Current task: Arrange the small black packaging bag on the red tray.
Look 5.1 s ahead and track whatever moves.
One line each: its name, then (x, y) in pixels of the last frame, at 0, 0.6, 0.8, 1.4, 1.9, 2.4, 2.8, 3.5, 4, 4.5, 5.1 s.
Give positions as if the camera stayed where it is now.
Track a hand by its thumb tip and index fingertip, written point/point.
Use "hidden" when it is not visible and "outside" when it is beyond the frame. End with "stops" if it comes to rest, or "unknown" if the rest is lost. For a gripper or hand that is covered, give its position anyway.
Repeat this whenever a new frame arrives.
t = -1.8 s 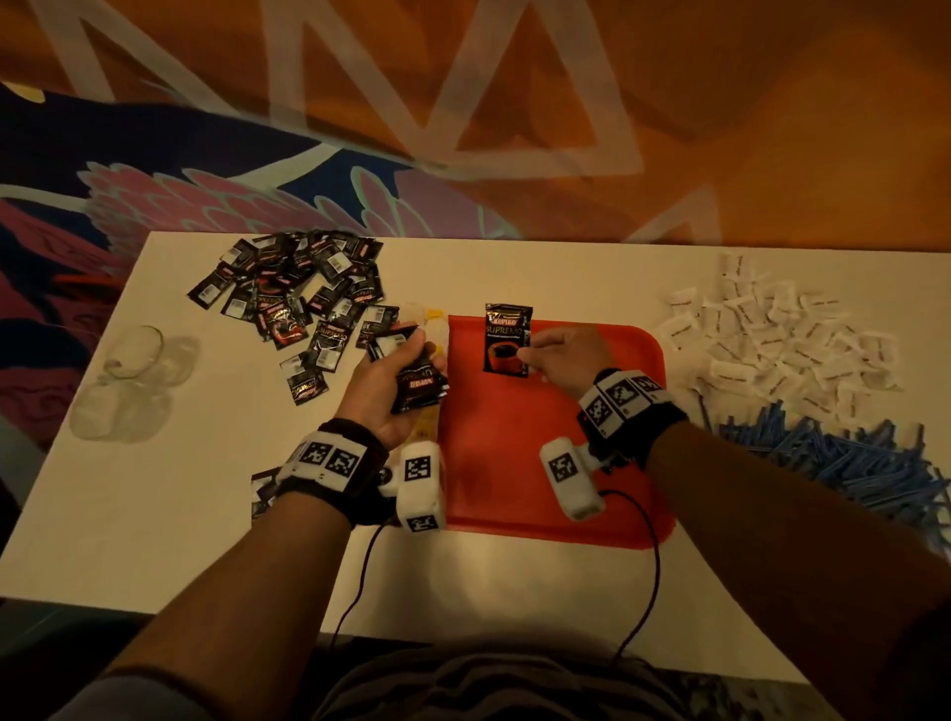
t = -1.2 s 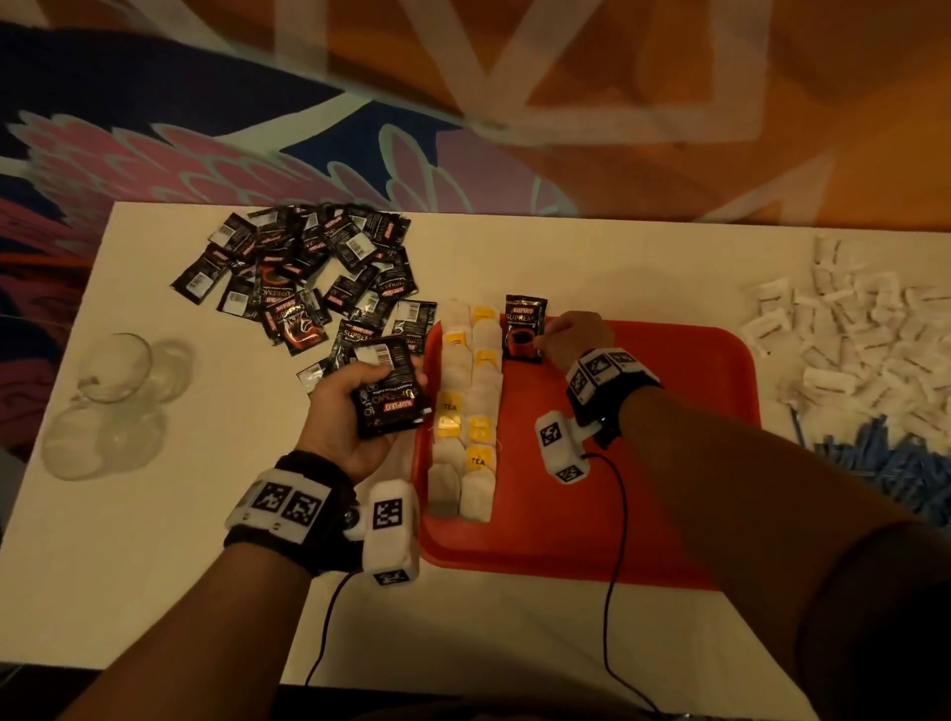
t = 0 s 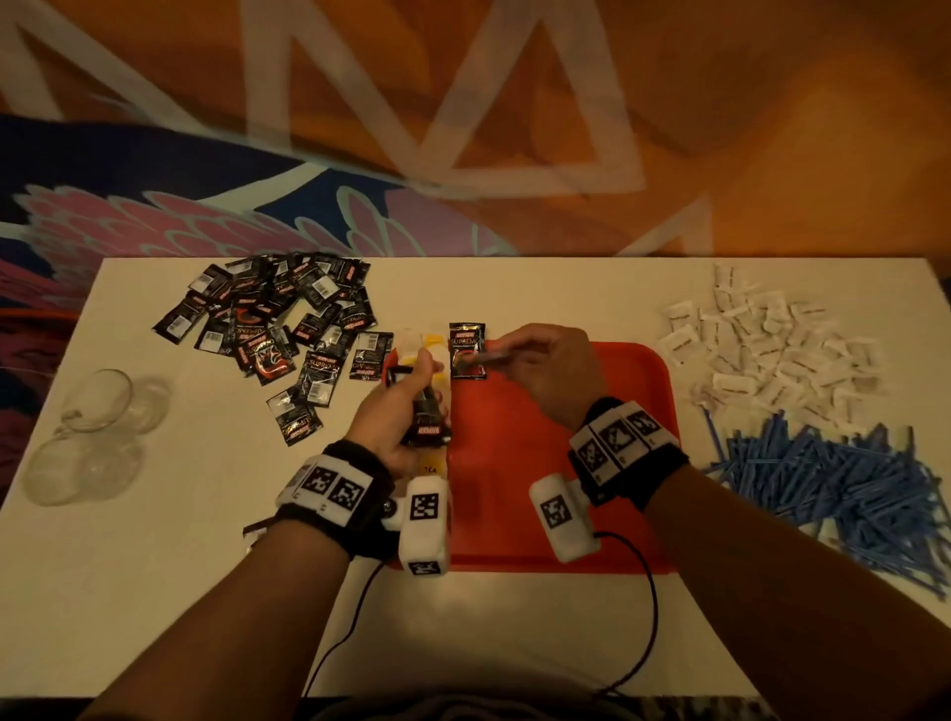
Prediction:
black coffee sachet: (484, 358) (487, 392) (477, 395) (518, 352) (501, 351) (504, 354) (506, 342) stops
black coffee sachet: hidden hidden hidden hidden hidden hidden hidden (477, 379) (480, 396) (543, 359) (544, 354)
stack of black sachets: (423, 409) (443, 406) (440, 415) (402, 407) (381, 414) (392, 411) (429, 400) (440, 406) (442, 424) (487, 399) (514, 409)
left hand: (433, 352)/(448, 367) (477, 355)/(479, 357) (473, 361)/(479, 367) (418, 382)/(429, 365) (396, 391)/(411, 372) (400, 392)/(418, 371) (447, 383)/(446, 374) (473, 371)/(470, 363) (475, 362)/(477, 383) (497, 399)/(499, 379) (518, 417)/(514, 369)
right hand: (497, 363)/(492, 349) (489, 397)/(493, 390) (485, 407)/(487, 400) (528, 362)/(536, 354) (515, 354)/(525, 352) (517, 354)/(530, 360) (477, 365)/(484, 376) (513, 383)/(501, 370) (495, 406)/(493, 401) (551, 363)/(565, 361) (552, 355)/(563, 354)

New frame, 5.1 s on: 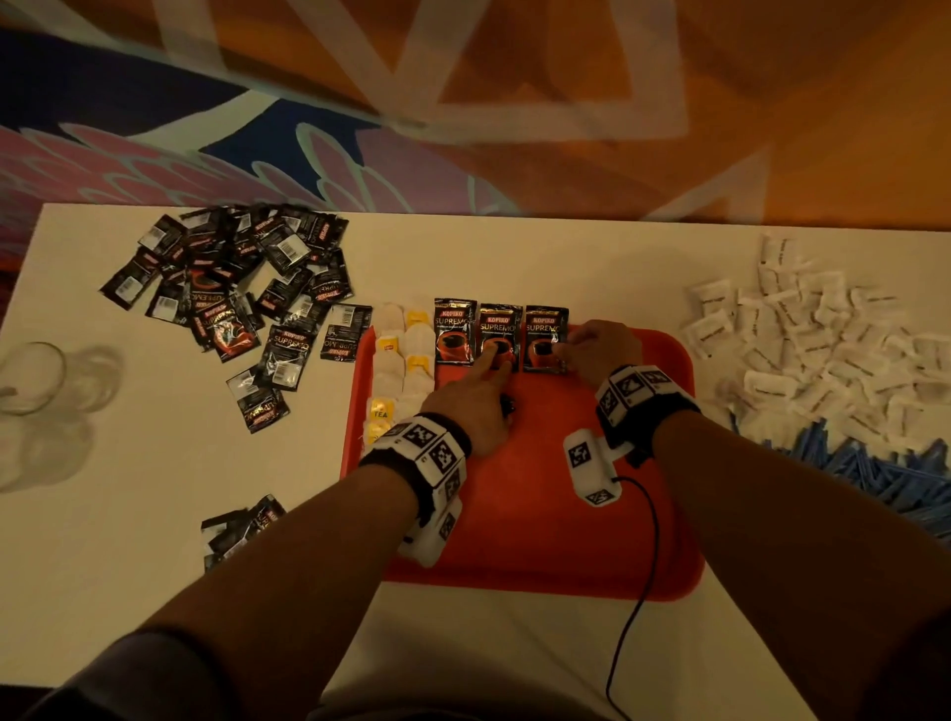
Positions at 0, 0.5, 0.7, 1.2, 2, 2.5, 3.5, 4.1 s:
black coffee sachet: hidden hidden hidden hidden (483, 438) (455, 386) (445, 411) (467, 359)
stack of black sachets: (505, 404) (504, 401) (503, 398) (474, 398) (403, 414) (398, 432) (394, 431) (349, 411)
left hand: (509, 415)/(509, 356) (509, 410)/(507, 353) (511, 407)/(510, 351) (496, 367)/(494, 365) (449, 392)/(447, 376) (423, 395)/(419, 380) (425, 367)/(421, 387) (366, 369)/(375, 369)
right hand: (555, 341)/(568, 340) (549, 343)/(560, 341) (550, 344)/(561, 342) (508, 362)/(523, 354) (478, 415)/(487, 390) (486, 351)/(469, 356) (451, 414)/(472, 413) (482, 369)/(490, 373)

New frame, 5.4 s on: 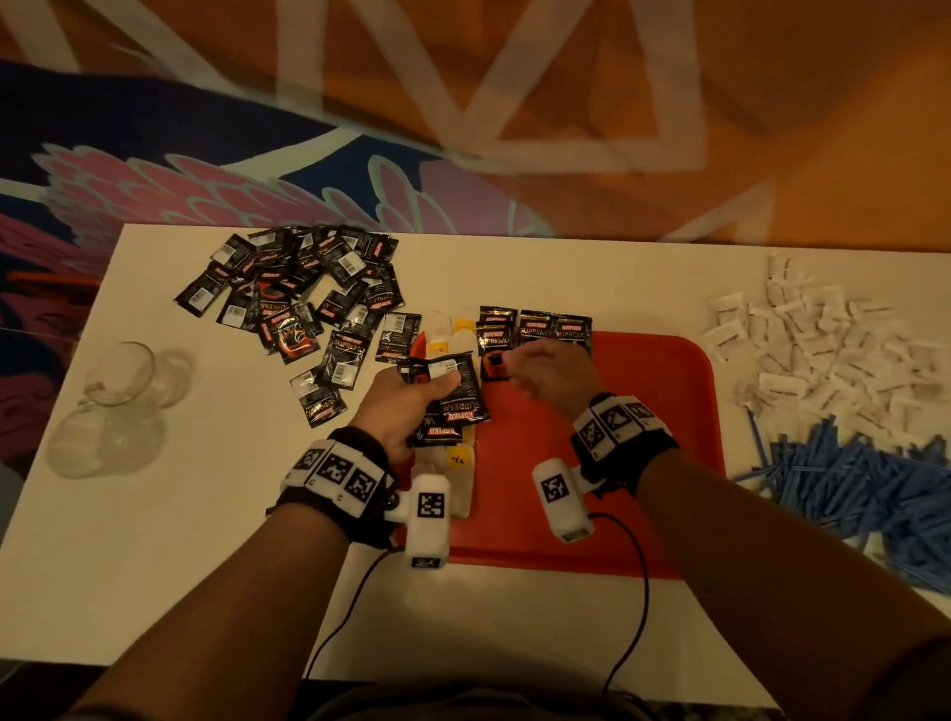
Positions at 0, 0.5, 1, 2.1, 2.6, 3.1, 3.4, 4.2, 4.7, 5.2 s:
black coffee sachet: hidden (526, 378) (540, 397) (546, 357) (538, 353) (536, 353) (535, 345) stops
black coffee sachet: hidden hidden hidden hidden hidden hidden hidden (557, 400) (625, 426) (619, 408)
stack of black sachets: (446, 397) (481, 425) (481, 407) hidden (496, 390) (493, 388) (484, 370) (530, 418) (560, 398) (572, 423)
left hand: (458, 379)/(457, 368) (506, 338)/(521, 381) (528, 359)/(522, 368) (488, 390)/(499, 347) (487, 402)/(501, 354) (482, 402)/(500, 354) (490, 379)/(496, 347) (584, 353)/(552, 379) (594, 406)/(596, 389) (609, 371)/(601, 390)
right hand: (504, 354)/(509, 359) (544, 374)/(537, 361) (539, 398)/(551, 397) (556, 365)/(566, 362) (550, 357)/(560, 354) (546, 359)/(561, 353) (551, 358)/(566, 354) (556, 404)/(564, 386) (654, 378)/(631, 378) (630, 389)/(634, 397)

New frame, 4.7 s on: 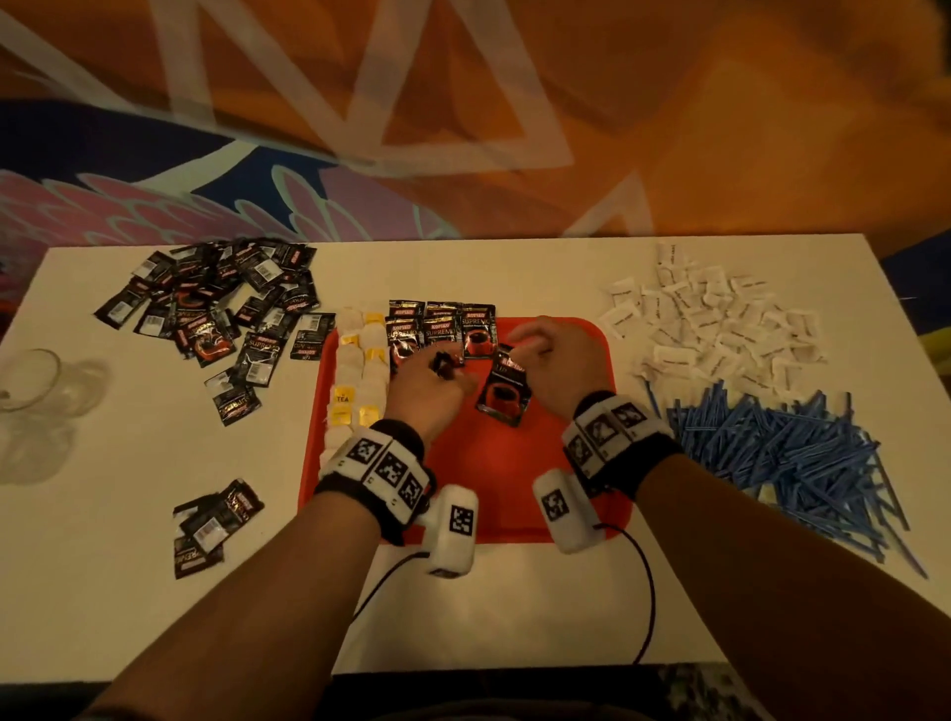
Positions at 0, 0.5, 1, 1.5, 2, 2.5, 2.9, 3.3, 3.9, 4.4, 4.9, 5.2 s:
black coffee sachet: (505, 388) (496, 370) (497, 348) (477, 342) (477, 331) stops
black coffee sachet: hidden hidden hidden hidden (446, 397) (473, 352) (428, 355) (416, 356) (408, 362) (409, 358) (407, 356) (397, 348)
black coffee sachet: hidden hidden hidden hidden hidden (405, 334) (388, 344) (370, 344) (313, 346) (289, 374) (298, 375) (335, 373)
stack of black sachets: (443, 366) (454, 387) (435, 402) (405, 421) (413, 377) hidden hidden hidden hidden hidden hidden hidden
left hand: (476, 372)/(475, 354) (482, 336)/(482, 356) (433, 344)/(446, 371) (403, 378)/(417, 389) (428, 363)/(441, 363) (443, 308)/(440, 329) (428, 331)/(422, 339) (405, 329)/(405, 334) (340, 325)/(346, 335) (301, 352)/(314, 356) (313, 357)/(316, 354) (352, 352)/(345, 344)
right hand: (528, 342)/(507, 343) (506, 353)/(506, 357) (508, 351)/(511, 348) (489, 346)/(496, 341) (494, 339)/(502, 344) (476, 351)/(485, 341) (435, 360)/(450, 347) (423, 369)/(429, 368) (432, 362)/(433, 362) (419, 360)/(432, 355) (415, 362)/(434, 357) (381, 353)/(392, 367)

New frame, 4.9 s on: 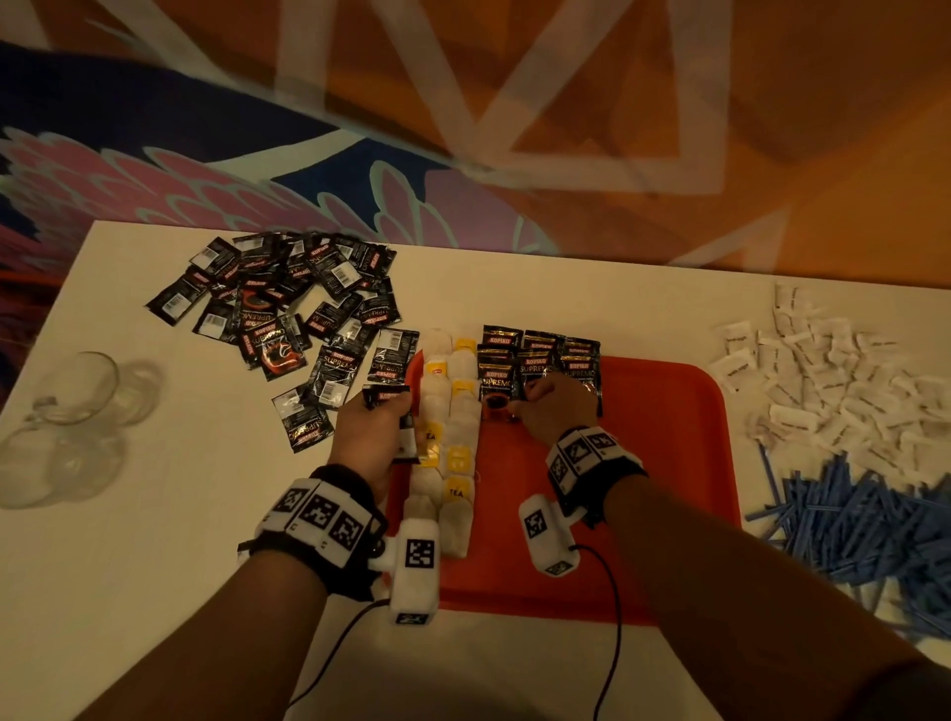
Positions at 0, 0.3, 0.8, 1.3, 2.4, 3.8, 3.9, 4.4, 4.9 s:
black coffee sachet: (392, 413) (440, 420) (525, 442) (574, 422) (544, 409) (537, 393) stops
small pile of black sachets: (270, 557) (270, 557) (270, 557) (270, 557) (270, 557) (270, 557) (270, 557) (320, 544) (282, 542)
left hand: (408, 393)/(413, 390) (461, 396)/(454, 387) (530, 400)/(538, 394) (589, 406)/(584, 406) (516, 392)/(518, 377) (482, 437)/(504, 400) (477, 419)/(494, 400) (314, 524)/(301, 498) (282, 554)/(289, 504)
right hand: (510, 400)/(531, 397) (492, 400)/(501, 415) (530, 461)/(539, 456) (568, 475)/(588, 463) (562, 426)/(560, 422) (558, 400)/(571, 395) (558, 401)/(570, 396) (508, 455)/(504, 449) (382, 476)/(386, 445)

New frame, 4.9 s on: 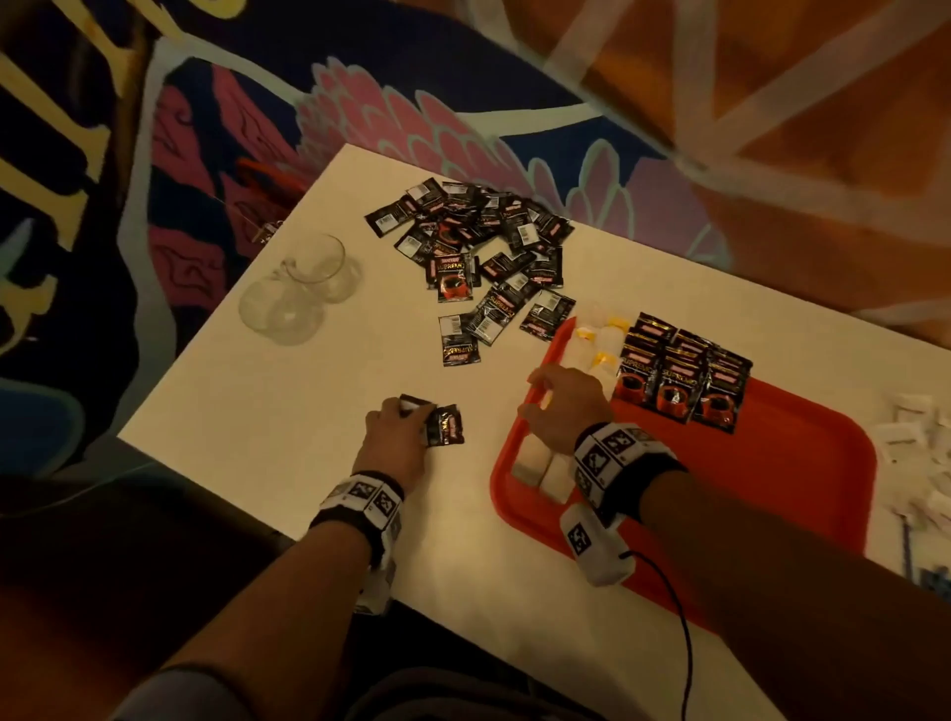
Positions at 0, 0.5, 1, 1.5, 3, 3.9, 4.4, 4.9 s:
bunch of black sachets: (487, 302) (476, 295) (448, 346) (433, 354) (452, 333) (446, 332) (481, 342) (461, 336)
left hand: (415, 440)/(429, 405) (443, 321)/(456, 264) (424, 392)/(435, 317) (403, 371)/(423, 328) (442, 354)/(448, 324) (438, 354)/(449, 326) (472, 374)/(495, 337) (454, 364)/(467, 333)
right hand: (521, 404)/(530, 381) (472, 320)/(501, 270) (444, 374)/(459, 332) (446, 388)/(452, 340) (448, 356)/(469, 326) (474, 297)/(446, 326) (477, 329)/(476, 343) (501, 342)/(495, 304)

